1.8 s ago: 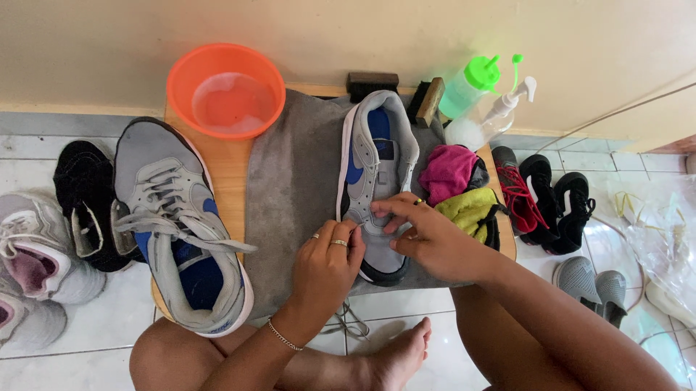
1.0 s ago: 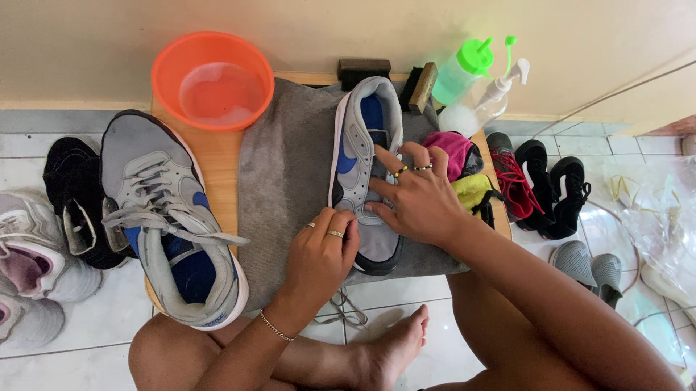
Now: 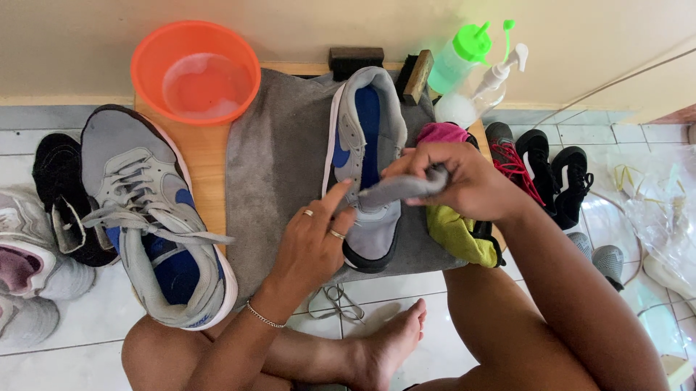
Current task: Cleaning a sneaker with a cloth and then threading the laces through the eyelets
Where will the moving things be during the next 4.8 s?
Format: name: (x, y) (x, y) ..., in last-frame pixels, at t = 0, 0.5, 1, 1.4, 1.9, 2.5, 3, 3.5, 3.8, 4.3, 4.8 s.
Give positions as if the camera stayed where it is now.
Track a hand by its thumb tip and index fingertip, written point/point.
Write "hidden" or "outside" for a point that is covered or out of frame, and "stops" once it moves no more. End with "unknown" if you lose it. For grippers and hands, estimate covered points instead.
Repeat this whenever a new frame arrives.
left hand: (345, 219)/(351, 214) (329, 218)/(349, 211) (326, 217)/(345, 216) (327, 216)/(346, 214) (327, 216)/(347, 209) (335, 211)/(345, 212) (341, 211)/(347, 209) (334, 205)/(334, 205) (334, 208)/(336, 209) (333, 214)/(333, 210) (333, 220)/(334, 215)
right hand: (403, 205)/(419, 190) (399, 155)/(415, 132) (377, 209)/(370, 195) (377, 204)/(363, 190) (362, 201)/(358, 201) (361, 214)/(355, 201) (357, 220)/(352, 192) (377, 172)/(392, 125) (367, 164)/(374, 131) (380, 184)/(380, 166) (379, 195)/(375, 168)

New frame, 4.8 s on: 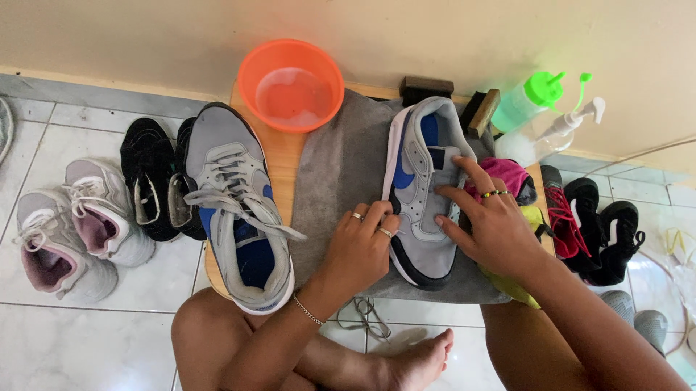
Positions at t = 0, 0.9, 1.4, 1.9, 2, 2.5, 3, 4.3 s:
gray and blue sneaker, unlaced: (426, 190) (425, 191) (424, 192) (425, 193) (425, 193) (425, 192) (429, 174) (429, 185)
gray and blue sneaker, laced: (238, 209) (235, 209) (227, 232) (246, 219) (246, 218) (230, 213) (242, 209) (242, 209)
left hand: (391, 235)/(393, 230) (385, 230)/(393, 221) (388, 233)/(395, 222) (387, 232)/(394, 221) (388, 232)/(394, 220) (387, 229)/(393, 221) (392, 228)/(390, 229) (405, 230)/(406, 229)
right hand: (439, 218)/(438, 193) (286, 321)/(262, 280) (278, 347)/(276, 355) (288, 331)/(276, 341) (288, 331)/(275, 342) (284, 315)/(265, 312) (351, 241)/(337, 229) (436, 226)/(421, 215)

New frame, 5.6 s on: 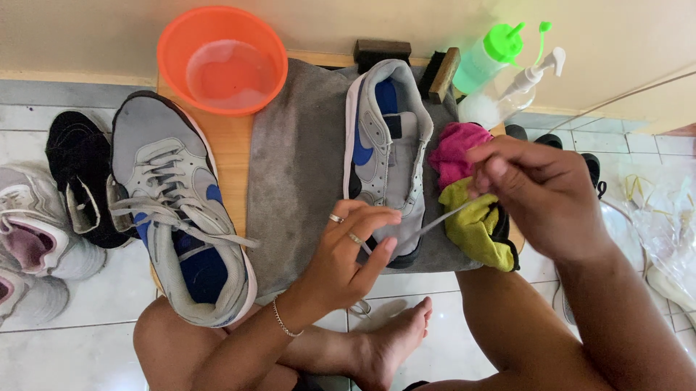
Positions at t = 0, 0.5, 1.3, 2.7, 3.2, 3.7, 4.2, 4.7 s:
gray shoelace: (433, 224) (418, 239) (406, 249) (417, 256) (417, 252) (417, 253) (422, 259) (421, 259)
left hand: (390, 239)/(398, 222) (388, 229)/(398, 226) (390, 219)/(400, 202) (394, 208)/(411, 189) (407, 194)/(409, 178) (405, 199)/(409, 177) (403, 206)/(409, 179) (407, 201)/(410, 181)
right hand: (489, 169)/(470, 159) (430, 211)/(424, 205) (419, 215)/(426, 213) (417, 210)/(425, 204) (416, 206)/(427, 191) (419, 204)/(428, 191) (419, 212)/(426, 200) (417, 207)/(420, 203)

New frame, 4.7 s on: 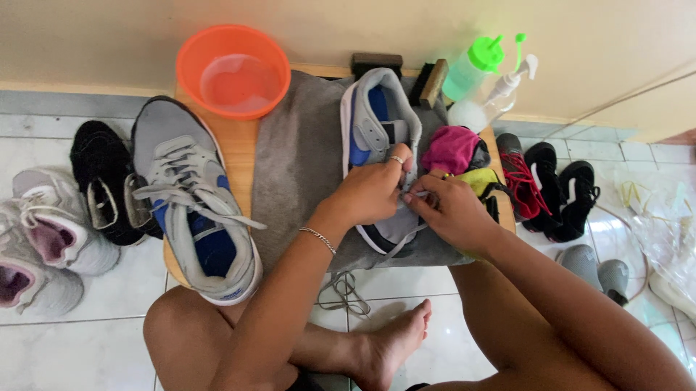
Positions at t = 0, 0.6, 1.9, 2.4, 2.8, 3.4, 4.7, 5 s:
left hand: (398, 192)/(401, 174) (394, 197)/(406, 172) (395, 196)/(409, 181) (407, 183)/(413, 176) (409, 188)/(410, 176) (383, 209)/(401, 181) (382, 183)/(391, 180) (377, 263)/(370, 247)
right hand: (408, 198)/(411, 195) (411, 200)/(413, 195) (411, 201)/(419, 194) (420, 206)/(426, 196) (416, 203)/(425, 191) (411, 202)/(416, 198) (396, 188)/(397, 179) (395, 196)/(398, 181)

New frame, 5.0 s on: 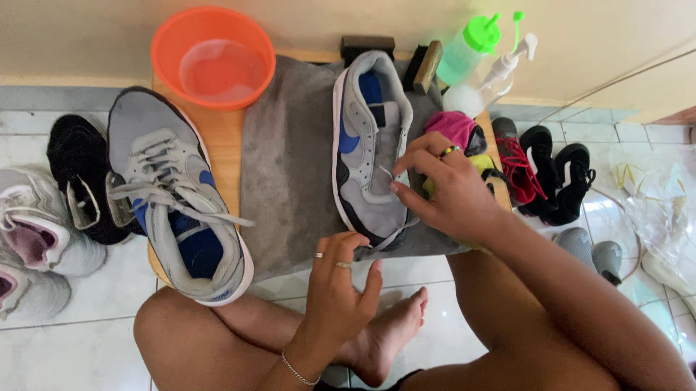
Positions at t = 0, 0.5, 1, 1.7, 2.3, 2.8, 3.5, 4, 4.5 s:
gray shoelace: (391, 234) (382, 245) (406, 183) (416, 197) (487, 141) (454, 181) (409, 170) (467, 161) (416, 236)
left hand: (373, 260)/(366, 243) (374, 257)/(371, 257) (362, 233)/(362, 243) (402, 205)/(403, 217) (351, 200)/(348, 232) (429, 216)/(404, 243) (122, 233)/(157, 235) (419, 242)/(405, 266) (296, 202)/(304, 215)
right hand: (391, 190)/(394, 173) (392, 249)/(390, 242) (474, 134)/(479, 118) (434, 187)/(428, 124) (641, 76)/(605, 103) (444, 219)/(420, 211) outside/(689, 123) (447, 241)/(415, 183) (512, 252)/(513, 274)

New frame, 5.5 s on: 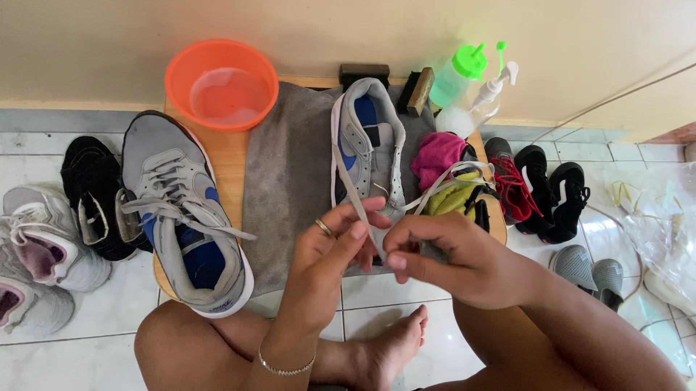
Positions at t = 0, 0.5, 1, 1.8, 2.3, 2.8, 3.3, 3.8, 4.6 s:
gray shoelace: (375, 234) (362, 227) (251, 266) (368, 235) (379, 227) (361, 231) (357, 200) (354, 210) (358, 213)
left hand: (361, 228)/(381, 204) (314, 199)/(304, 204) (46, 240)/(64, 213) (400, 271)/(378, 280) (395, 259)/(375, 273) (351, 249)/(355, 244) (348, 211)/(352, 216) (346, 215)/(346, 217) (354, 215)/(350, 222)
right hand: (393, 258)/(394, 266) (394, 262)/(398, 256) (431, 307)/(412, 299) (386, 230)/(360, 228) (378, 210)/(373, 218) (374, 210)/(374, 210) (371, 204)/(367, 185) (376, 207)/(365, 196) (375, 216)/(361, 193)

